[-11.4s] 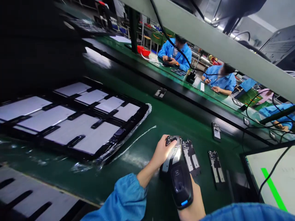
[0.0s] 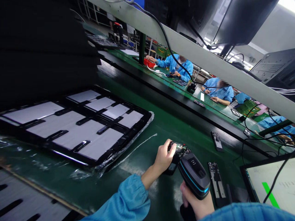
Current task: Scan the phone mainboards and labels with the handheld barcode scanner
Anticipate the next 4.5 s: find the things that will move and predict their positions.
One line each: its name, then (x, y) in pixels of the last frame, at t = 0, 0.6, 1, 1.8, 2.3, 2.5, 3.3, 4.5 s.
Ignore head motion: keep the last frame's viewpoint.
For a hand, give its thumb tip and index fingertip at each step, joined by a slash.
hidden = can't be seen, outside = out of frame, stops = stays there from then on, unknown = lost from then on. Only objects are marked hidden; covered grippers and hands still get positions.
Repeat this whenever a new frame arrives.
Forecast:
black handheld barcode scanner: hidden hidden (188, 183) (180, 172) (179, 173) (179, 173) (179, 176) (174, 166)
phone frame with mainboard: (175, 158) (175, 155) (155, 172) (150, 167) stops
left hand: (174, 143)/(173, 149) (173, 146)/(173, 148) (169, 148)/(166, 154) (160, 171)/(162, 157) stops

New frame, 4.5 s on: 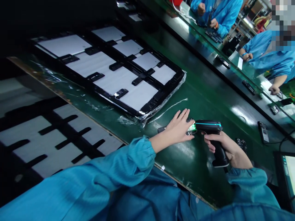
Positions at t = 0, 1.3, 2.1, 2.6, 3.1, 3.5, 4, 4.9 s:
black handheld barcode scanner: (214, 136) (224, 146) (217, 140) (212, 136) (208, 134) (204, 133) (203, 135) (210, 140)
left hand: (193, 137)/(193, 122) (186, 138)/(193, 128) (185, 140)/(192, 129) (185, 140)/(191, 130) (187, 139)/(190, 128) stops
right hand: (204, 136)/(204, 135) (217, 145)/(214, 140) unknown

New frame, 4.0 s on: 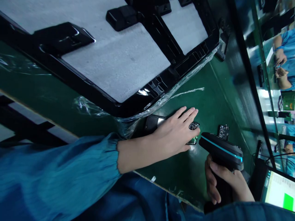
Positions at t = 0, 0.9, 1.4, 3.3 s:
black handheld barcode scanner: (222, 160) (232, 172) (236, 162) (217, 143)
left hand: (190, 146)/(197, 129) (190, 146)/(197, 130) (187, 149)/(201, 130) (220, 57)/(220, 43)
right hand: (211, 161)/(212, 172) (220, 172)/(214, 170) (222, 156)/(219, 168) (215, 146)/(211, 133)

